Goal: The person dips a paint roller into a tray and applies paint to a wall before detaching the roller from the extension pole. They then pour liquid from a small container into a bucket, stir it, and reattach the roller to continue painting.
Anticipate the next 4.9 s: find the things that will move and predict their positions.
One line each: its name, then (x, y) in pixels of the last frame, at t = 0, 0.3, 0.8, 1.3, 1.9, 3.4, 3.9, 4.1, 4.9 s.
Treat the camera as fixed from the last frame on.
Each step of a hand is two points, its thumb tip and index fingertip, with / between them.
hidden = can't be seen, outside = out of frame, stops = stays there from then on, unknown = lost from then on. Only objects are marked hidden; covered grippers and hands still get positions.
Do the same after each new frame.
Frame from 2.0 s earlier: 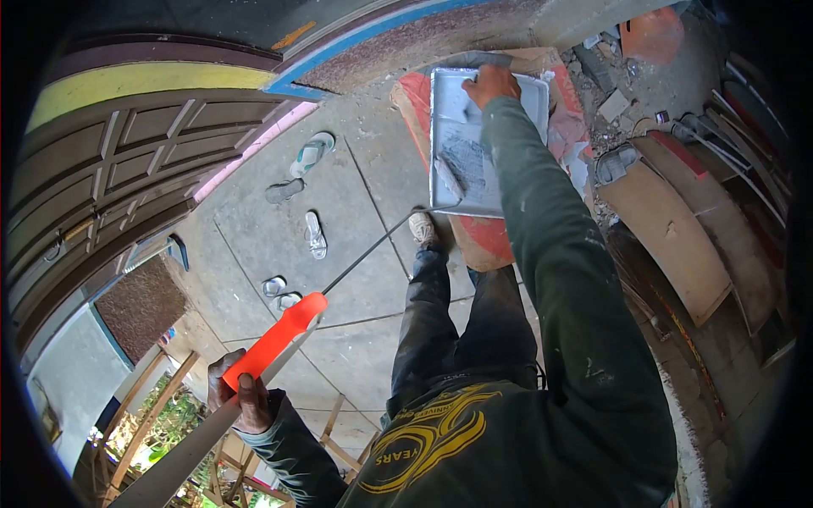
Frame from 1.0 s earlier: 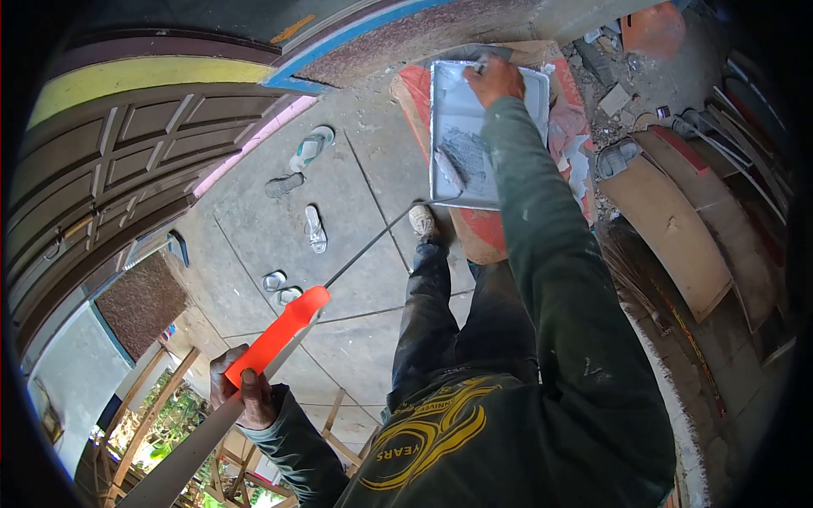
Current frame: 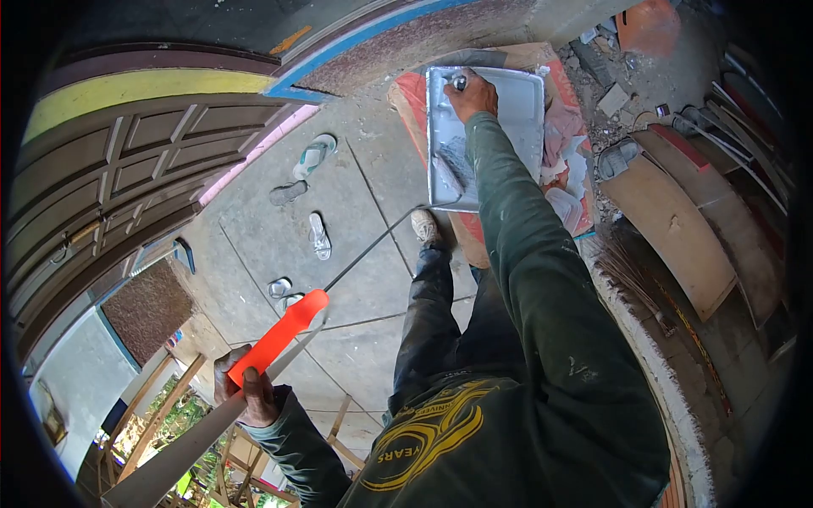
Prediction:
small paintbrush: (459, 84) (516, 91) (523, 87) (482, 83) (457, 80) (540, 93) (549, 94) (548, 94) (497, 85)
right hand: (450, 86)/(463, 74) (502, 92)/(516, 82) (515, 94)/(527, 81) (471, 87)/(486, 74) (444, 86)/(461, 71) (535, 98)/(547, 85) (548, 103)/(559, 91) (545, 102)/(556, 90) (492, 89)/(504, 80)

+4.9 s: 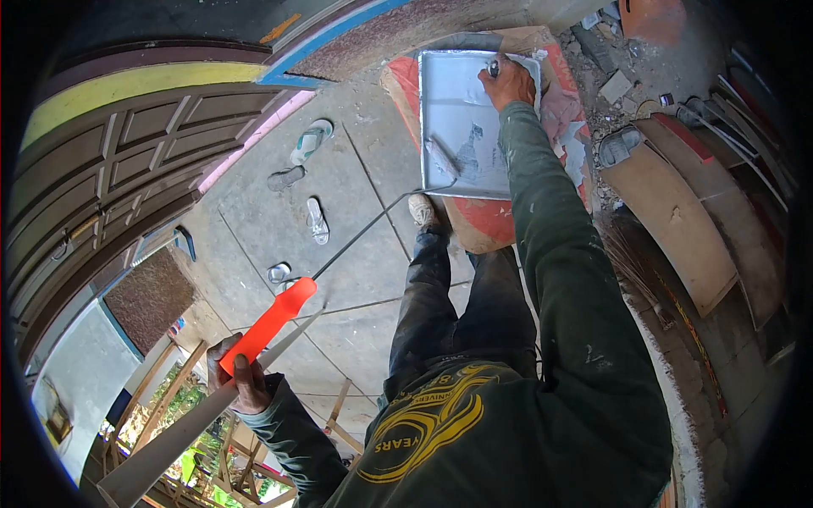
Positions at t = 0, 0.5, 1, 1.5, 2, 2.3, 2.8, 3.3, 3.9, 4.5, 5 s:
paint roller with orange handle: (300, 292) (297, 291) (295, 286) (295, 286) (295, 286) (294, 287) (298, 290) (307, 301) (343, 341) (460, 397) (523, 408)
long white extension pole: (239, 384) (232, 383) (227, 380) (230, 378) (233, 377) (233, 379) (241, 385) (249, 394) (303, 415) (370, 454) (411, 451)
small paintbrush: (492, 69) (459, 61) (454, 59) (491, 66) (531, 76) (546, 81) (566, 141) (516, 204) (511, 212) stops
left hand: (234, 355)/(234, 340) (232, 354)/(231, 339) (229, 350)/(229, 337) (225, 348)/(227, 333) (226, 347)/(228, 335) (227, 348)/(229, 335) (232, 351)/(233, 337) (245, 360)/(242, 346) (326, 414)/(309, 402) (372, 459)/(370, 448) (417, 452)/(415, 441)
right hand: (485, 72)/(498, 63) (450, 64)/(464, 55) (443, 63)/(460, 50) (481, 70)/(497, 56) (522, 78)/(538, 66) (536, 85)/(551, 75) (556, 142)/(570, 134) (516, 223)/(528, 216) (354, 321)/(336, 321) (460, 385)/(461, 386) (538, 402)/(537, 405)

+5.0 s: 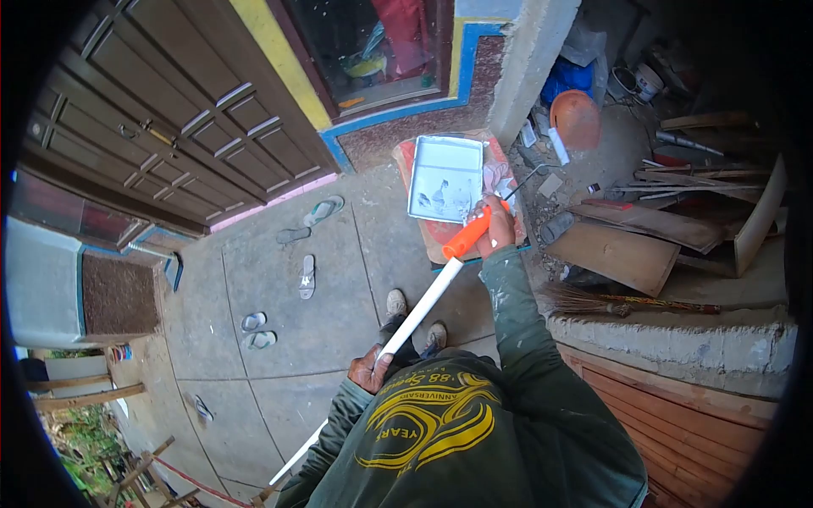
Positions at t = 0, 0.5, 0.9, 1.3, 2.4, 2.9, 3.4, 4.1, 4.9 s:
paint roller with orange handle: (480, 222) (479, 252) (451, 282) (423, 336) (444, 316) (468, 323) (446, 321) (437, 293) (441, 301)
long white extension pole: (379, 364) (385, 392) (388, 408) (382, 448) (413, 501) (432, 500) (421, 486) (425, 464) (421, 466)
left hand: (387, 356)/(385, 352) (393, 383)/(393, 390) (394, 402)/(397, 412) (384, 442)/(390, 448) outside outside outside outside outside
right hand: (485, 195)/(486, 203) (478, 228)/(481, 231) (445, 256)/(451, 255) (410, 315)/(414, 308) (431, 311)/(432, 322) (459, 319)/(457, 329) (434, 344)/(437, 339) (429, 317)/(433, 316) (432, 318)/(435, 320)

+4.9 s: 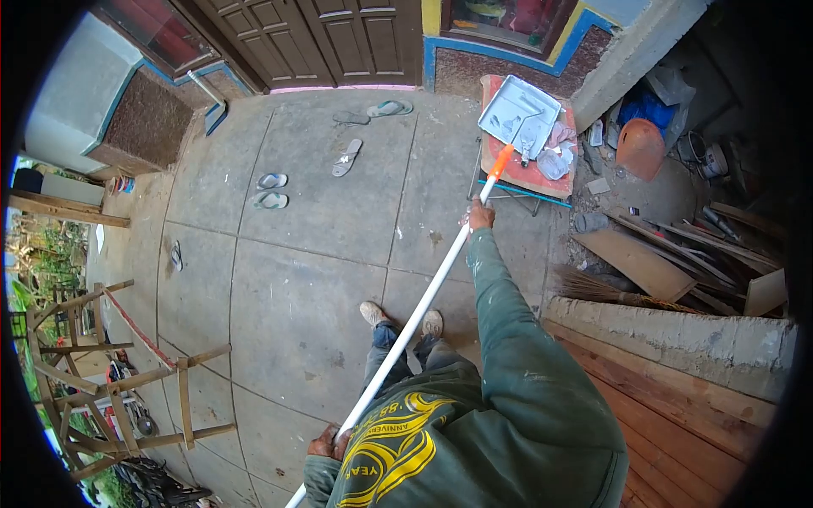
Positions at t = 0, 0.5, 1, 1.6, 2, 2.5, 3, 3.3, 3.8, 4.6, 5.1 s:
paint roller with orange handle: (507, 152) (491, 172) (488, 178) (500, 156) (494, 164) (493, 164) (494, 164) (484, 181) (504, 154) (496, 164) (495, 164)
long white extension pole: (400, 344) (386, 367) (387, 367) (397, 346) (387, 357) (386, 359) (385, 359) (385, 364) (396, 345) (389, 352) (386, 356)
left hand: (348, 434)/(338, 440) (334, 458)/(327, 468) (334, 458)/(331, 468) (353, 424)/(345, 433) (331, 450)/(328, 460) (333, 450)/(327, 460) (335, 446)/(333, 457) (326, 463)/(327, 474) (349, 424)/(347, 436) (333, 443)/(333, 455) (337, 437)/(337, 450)
right hand: (475, 195)/(475, 201) (458, 222)/(462, 223) (456, 231)/(457, 233) (472, 197)/(472, 203) (461, 216)/(461, 218) (462, 214)/(463, 216) (462, 213)/(463, 215) (449, 237)/(452, 238) (471, 198)/(472, 201) (461, 216)/(464, 216) (462, 211)/(467, 212)

